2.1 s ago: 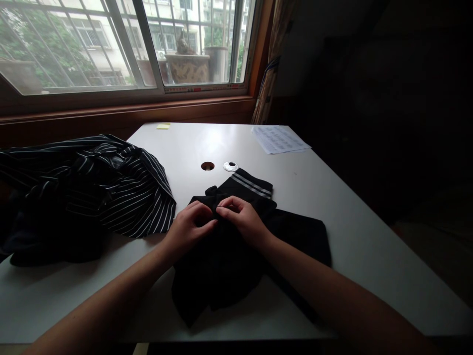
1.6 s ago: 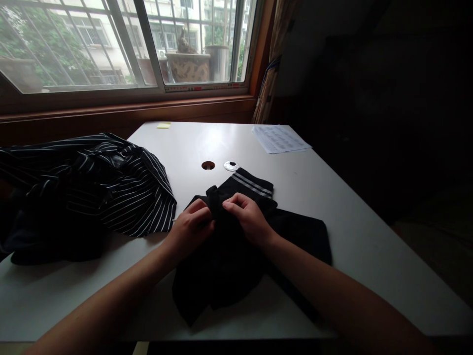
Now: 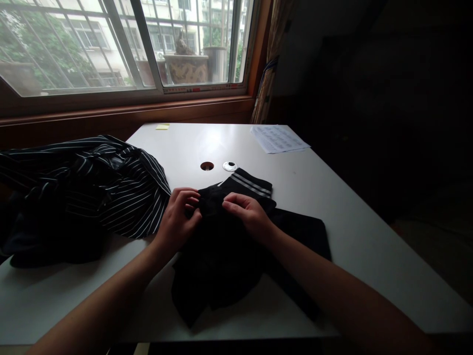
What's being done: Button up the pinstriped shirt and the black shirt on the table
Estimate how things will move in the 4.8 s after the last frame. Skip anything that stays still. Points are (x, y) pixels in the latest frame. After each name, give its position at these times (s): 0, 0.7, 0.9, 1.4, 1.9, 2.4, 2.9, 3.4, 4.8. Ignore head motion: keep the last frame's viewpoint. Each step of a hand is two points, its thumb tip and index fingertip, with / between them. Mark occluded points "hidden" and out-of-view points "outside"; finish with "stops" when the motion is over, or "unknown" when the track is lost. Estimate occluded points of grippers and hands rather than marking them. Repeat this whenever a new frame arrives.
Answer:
left hand: (199, 210)/(202, 200) (216, 221)/(216, 219) (215, 220)/(215, 220) (214, 221)/(214, 220) (214, 221)/(213, 219) (214, 222)/(213, 220) (213, 221)/(210, 222) (209, 214)/(210, 208) (195, 200)/(199, 204)
right hand: (225, 204)/(224, 208) (219, 210)/(218, 214) (220, 212)/(219, 215) (220, 212)/(218, 214) (219, 215)/(219, 216) (218, 215)/(219, 216) (223, 207)/(225, 209) (233, 195)/(233, 199) (222, 218)/(218, 202)

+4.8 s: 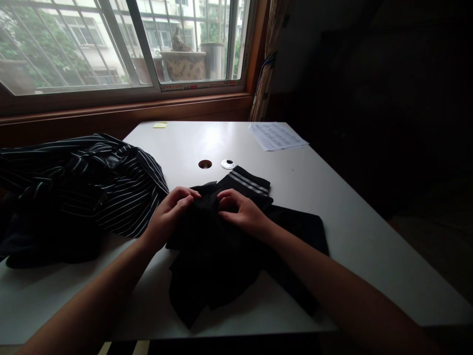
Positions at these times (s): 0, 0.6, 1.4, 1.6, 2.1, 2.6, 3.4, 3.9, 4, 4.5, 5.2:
left hand: (192, 198)/(196, 202) (208, 216)/(206, 208) (207, 211)/(203, 207) (208, 212)/(205, 207) (209, 212)/(209, 216) (210, 212)/(208, 213) (207, 218)/(202, 217) (209, 215)/(202, 216) (209, 214)/(203, 215) (206, 212)/(206, 207) (189, 196)/(188, 193)
right hand: (220, 216)/(216, 200) (219, 215)/(215, 212) (218, 208)/(217, 211) (217, 209)/(216, 212) (216, 212)/(215, 215) (216, 214)/(215, 216) (212, 222)/(216, 221) (215, 221)/(218, 220) (216, 219)/(219, 218) (226, 199)/(230, 201) (227, 198)/(223, 198)

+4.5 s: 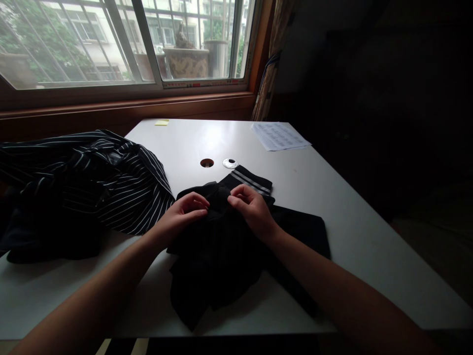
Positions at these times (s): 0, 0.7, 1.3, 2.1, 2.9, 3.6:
black shirt with white-striped cuff: (233, 244) (232, 242) (224, 233) (229, 233) (217, 216) (220, 243)
left hand: (209, 211)/(208, 206) (192, 195)/(191, 191) (162, 180)/(157, 178) (190, 209)/(205, 200) (149, 182)/(148, 176) (157, 180)/(151, 179)
right hand: (229, 199)/(233, 200) (230, 197)/(226, 197) (224, 215)/(222, 192) (236, 197)/(230, 189) (255, 204)/(253, 201) (225, 223)/(223, 209)

